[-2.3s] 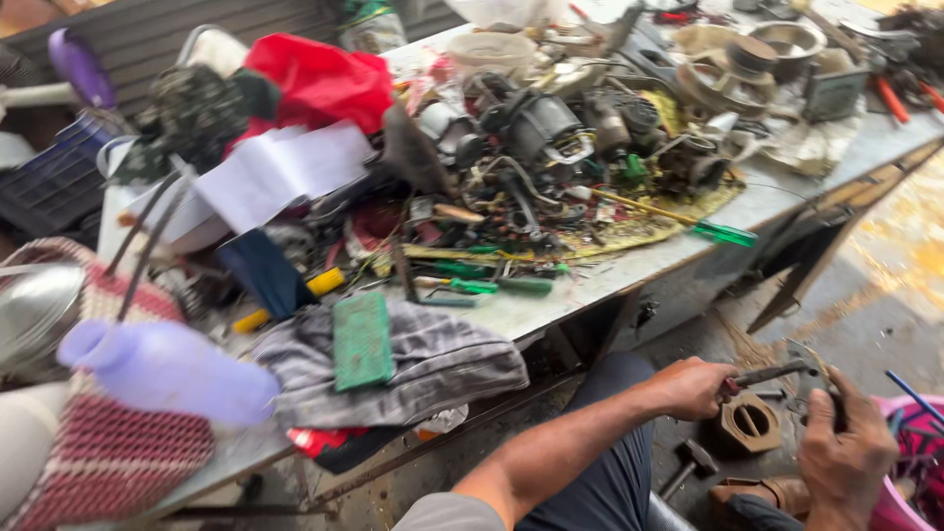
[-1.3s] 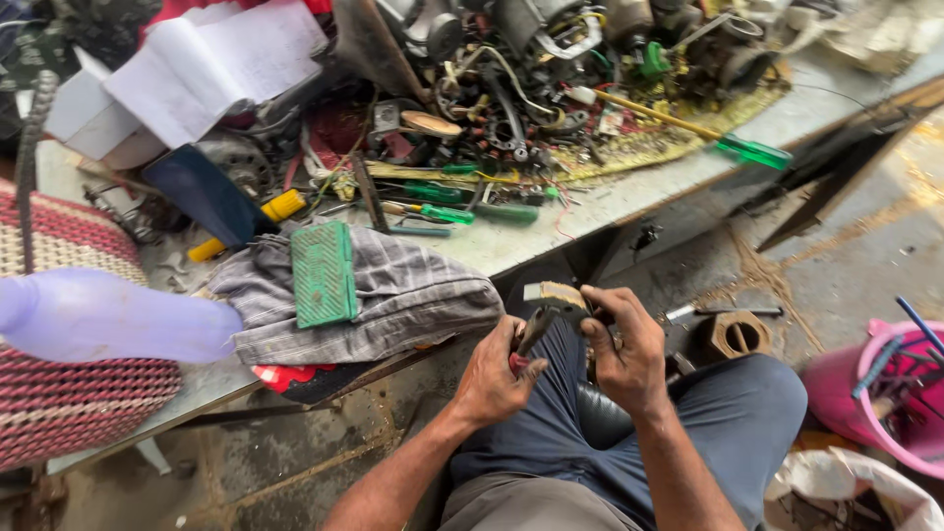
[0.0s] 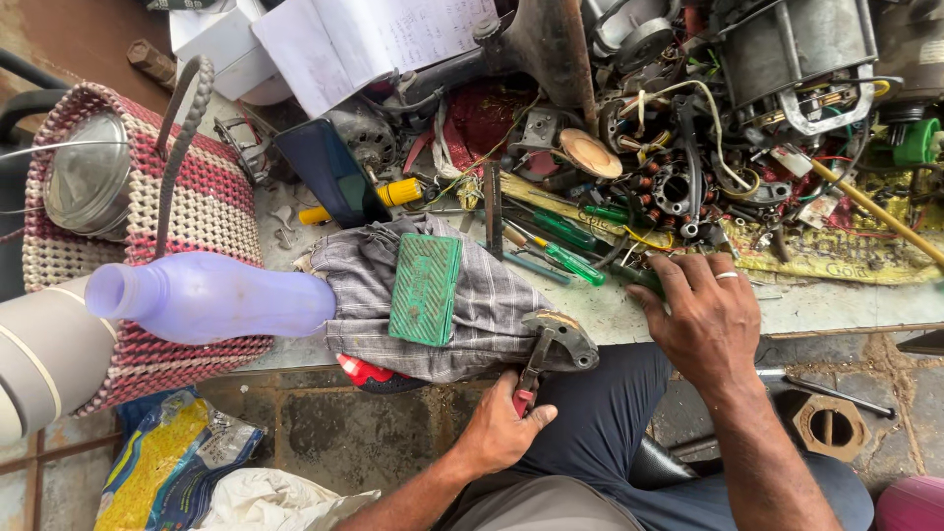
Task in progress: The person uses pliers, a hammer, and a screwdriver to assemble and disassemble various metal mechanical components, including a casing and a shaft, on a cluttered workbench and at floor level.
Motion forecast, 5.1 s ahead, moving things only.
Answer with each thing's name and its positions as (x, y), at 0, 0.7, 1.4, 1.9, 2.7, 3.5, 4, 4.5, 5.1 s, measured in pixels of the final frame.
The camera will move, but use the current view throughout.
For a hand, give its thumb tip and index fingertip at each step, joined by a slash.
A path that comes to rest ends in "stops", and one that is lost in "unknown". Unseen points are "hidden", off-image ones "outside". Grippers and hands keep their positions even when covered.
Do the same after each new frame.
red-handled pliers: (531, 375) (538, 379) (541, 430) (589, 499) (611, 512) hidden hidden hidden hidden
curved metal clutch shoe: (562, 341) (572, 344) (574, 398) (641, 507) (680, 516) hidden hidden hidden hidden
left hand: (553, 411)/(527, 393) (554, 414)/(527, 402) (564, 450)/(541, 425) (595, 496)/(593, 484) (611, 495)/(611, 492) (634, 488)/(637, 451) outside/(699, 497) outside outside/(630, 502)
right hand: (631, 290)/(655, 261) (612, 291)/(622, 274) (660, 362)/(678, 342) outside/(679, 506) (702, 528)/(710, 493) unknown

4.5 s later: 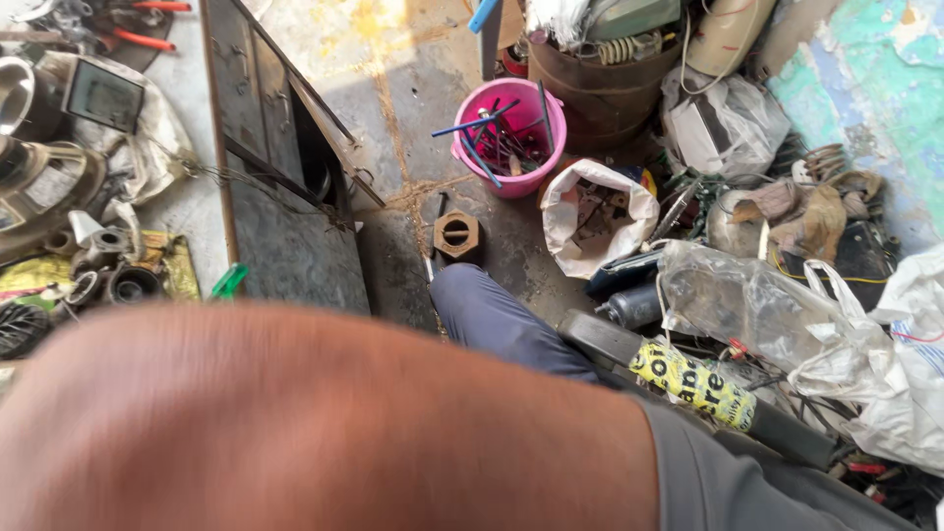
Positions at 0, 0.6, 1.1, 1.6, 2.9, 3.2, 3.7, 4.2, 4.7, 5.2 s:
red-handled pliers: hidden hidden hidden hidden (309, 383) (283, 343) (290, 308) (371, 317) (364, 297) (367, 293)
curved metal clutch shoe: hidden hidden hidden hidden (243, 370) (224, 328) (221, 288) (368, 209) (400, 209) (394, 207)
left hand: (348, 428)/(322, 422) (353, 492)/(327, 492) unknown
right hand: outside (306, 230)/(319, 215) (547, 184)/(539, 175) (545, 253)/(538, 247) (324, 342)/(294, 329) (303, 287)/(271, 283) (297, 261)/(268, 254) (399, 233)/(395, 219) (414, 231)/(423, 225) (411, 227)/(414, 208)

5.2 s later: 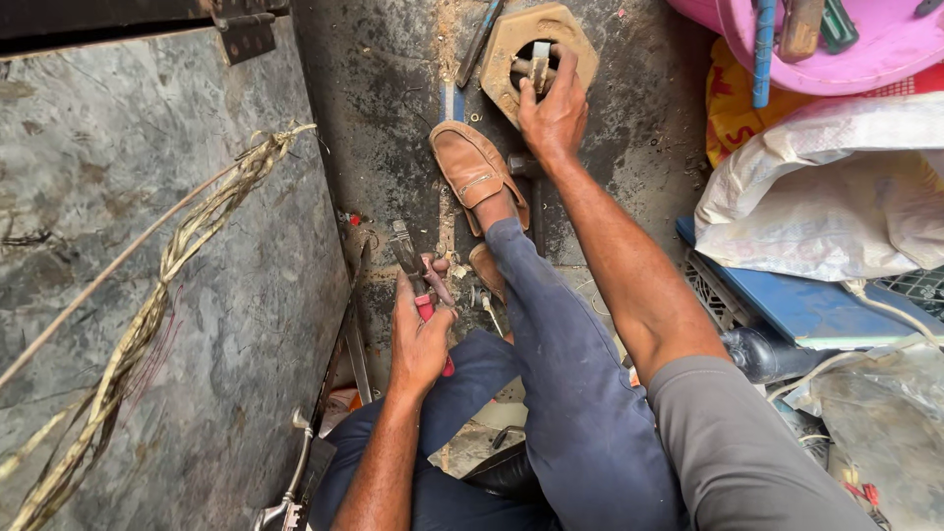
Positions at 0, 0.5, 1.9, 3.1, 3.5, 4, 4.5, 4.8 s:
red-handled pliers: (419, 280) (417, 289) (424, 294) (417, 323) (412, 320) stops
curved metal clutch shoe: (540, 66) (539, 68) (512, 111) stops
small sledge hammer: (529, 180) (529, 180) (538, 186) (589, 170) (633, 167) (581, 147) (538, 195) (530, 209)
left hand: (444, 312)/(434, 258) (445, 321)/(428, 263) (457, 328)/(444, 268) (447, 356)/(431, 297) (441, 349)/(424, 290) stops
right hand: (527, 82)/(559, 45) (528, 79)/(556, 46) (529, 218)/(548, 208) (567, 201)/(584, 195) (605, 183)/(600, 158) (590, 169)/(598, 179) (544, 203)/(548, 223) (522, 189)/(532, 187)

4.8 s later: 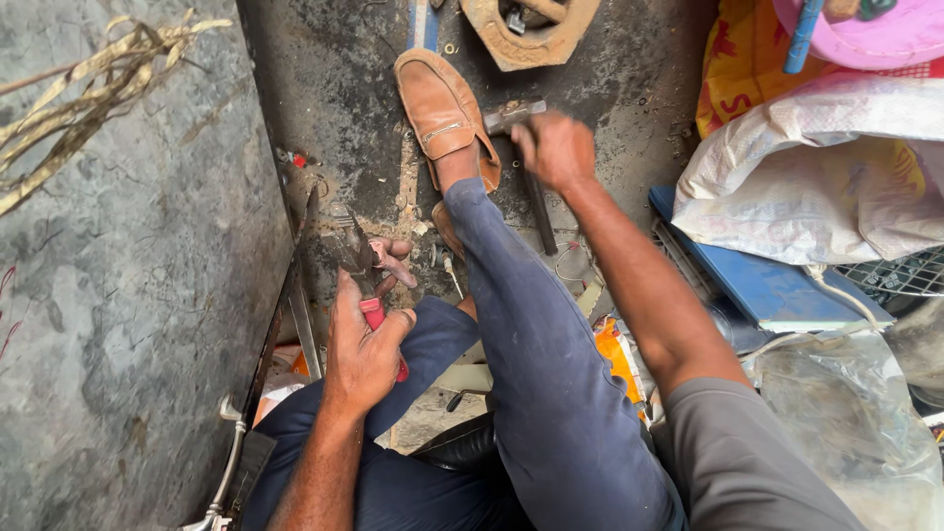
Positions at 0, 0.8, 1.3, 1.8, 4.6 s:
right hand: (514, 130)/(525, 129) (496, 30)/(516, 10) (534, 27)/(525, 16) (532, 27)/(525, 10) (562, 16)/(569, 22)

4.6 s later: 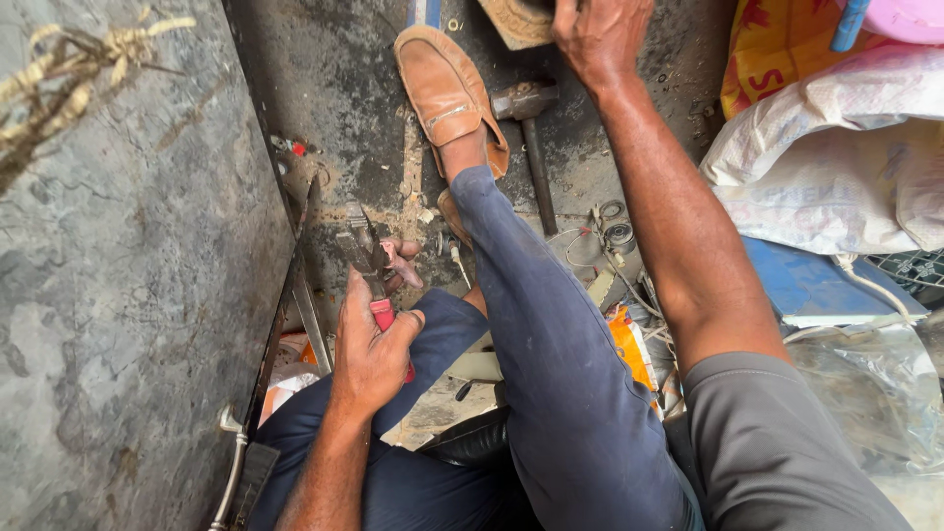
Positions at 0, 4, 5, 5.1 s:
red-handled pliers: (376, 274) (389, 276) (420, 244) (432, 215)
left hand: (414, 318)/(394, 239) (421, 319)/(405, 245) (423, 290)/(409, 228) (427, 260)/(410, 199)

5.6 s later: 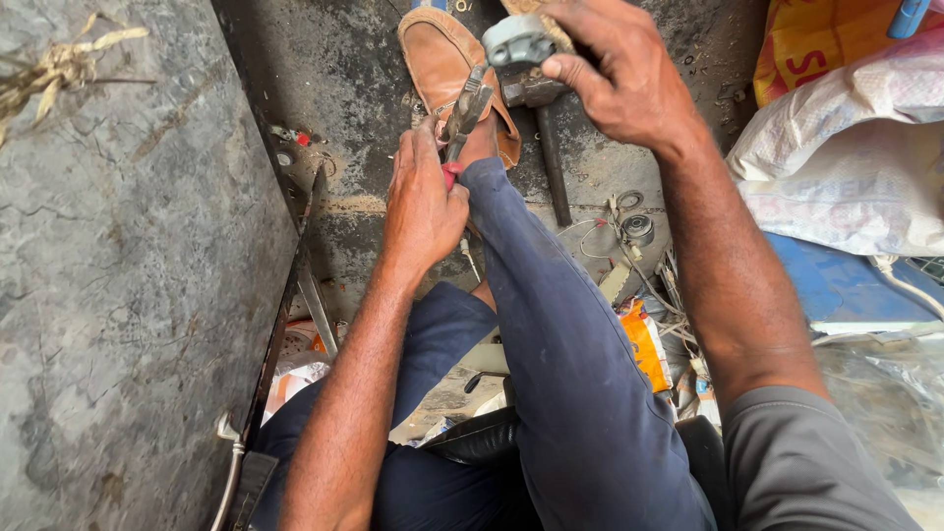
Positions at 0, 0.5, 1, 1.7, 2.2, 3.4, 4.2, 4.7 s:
red-handled pliers: (460, 136) (462, 127) (460, 121) (479, 128) (484, 133) (478, 128) (491, 116) (479, 121)
curved metal clutch shoe: (524, 41) (497, 61) (498, 26) (530, 63) (510, 79) (509, 66) (526, 60) (507, 60)
left hand: (454, 188)/(431, 114) (462, 187)/(442, 116) (477, 181)/(476, 132) (457, 175)/(449, 113) (473, 183)/(476, 125) (463, 179)/(455, 129) (480, 196)/(470, 117) (466, 191)/(459, 121)
right hand: (549, 70)/(550, 23) (510, 79)/(517, 32) (528, 46)/(534, 17) (540, 52)/(530, 55) (511, 115)/(507, 35) (536, 71)/(518, 29) (545, 42)/(521, 29) (530, 54)/(524, 24)

